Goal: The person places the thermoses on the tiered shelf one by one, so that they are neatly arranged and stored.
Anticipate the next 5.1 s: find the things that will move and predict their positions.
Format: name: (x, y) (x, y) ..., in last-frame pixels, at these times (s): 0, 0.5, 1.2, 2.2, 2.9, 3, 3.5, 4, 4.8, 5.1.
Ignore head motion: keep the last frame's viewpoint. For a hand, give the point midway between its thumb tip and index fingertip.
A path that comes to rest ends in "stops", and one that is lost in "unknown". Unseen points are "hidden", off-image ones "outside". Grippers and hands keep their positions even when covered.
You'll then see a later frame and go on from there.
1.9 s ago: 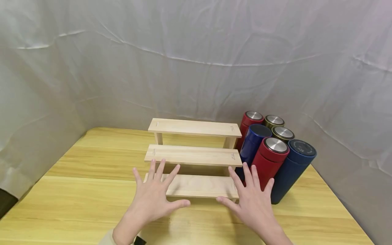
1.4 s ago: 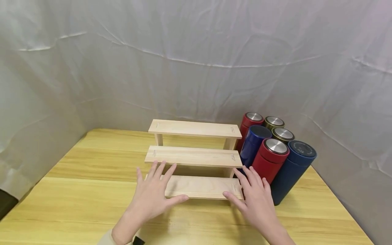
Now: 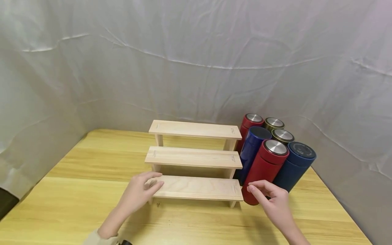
matte navy blue thermos: (292, 173) (292, 173) (292, 173) (292, 173) (292, 173) (292, 173) (290, 174) (292, 177) (297, 183) (298, 184)
left hand: (164, 179) (157, 179) (153, 180) stops
right hand: (252, 187) (264, 187) (275, 186) (301, 181) (301, 174) (299, 173) (292, 171) (294, 174) (300, 179) (301, 182)

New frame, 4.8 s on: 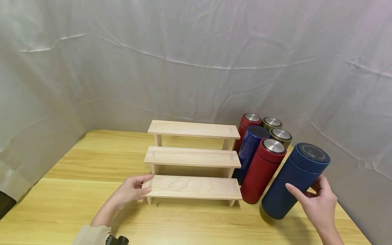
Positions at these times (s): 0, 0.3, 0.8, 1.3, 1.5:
matte navy blue thermos: (295, 180) (296, 182) (289, 179) (280, 174) (273, 172)
right hand: (298, 178) (299, 180) (290, 178) (279, 173) (274, 172)

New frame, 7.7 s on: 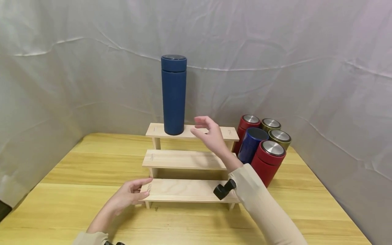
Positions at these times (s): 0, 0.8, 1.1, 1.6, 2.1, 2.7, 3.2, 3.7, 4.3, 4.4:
right hand: (194, 124) (207, 140) (214, 150) (228, 161) (250, 168) (277, 162) (286, 155) (278, 158) (267, 164) (265, 167)

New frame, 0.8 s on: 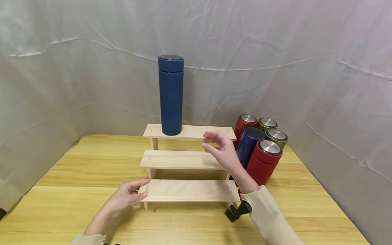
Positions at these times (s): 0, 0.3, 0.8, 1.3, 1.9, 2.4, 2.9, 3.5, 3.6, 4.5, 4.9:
right hand: (205, 140) (212, 150) (226, 161) (248, 168) (274, 161) (283, 154) (275, 157) (265, 163) (262, 166) (262, 167) (267, 162)

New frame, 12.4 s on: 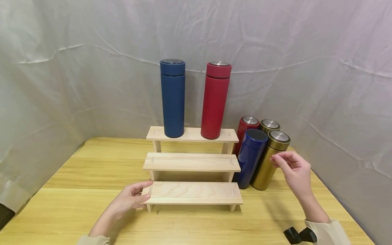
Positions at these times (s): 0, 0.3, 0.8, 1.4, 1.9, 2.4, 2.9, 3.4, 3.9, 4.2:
gold thermos: (269, 161) (269, 161) (269, 161) (269, 161) (270, 161) (273, 162) (278, 162) (280, 162) (281, 159) (280, 155)
right hand: (277, 158) (284, 158) (289, 154) (281, 154) (275, 155) (277, 157) (284, 158) (284, 156) (284, 153) (284, 149)

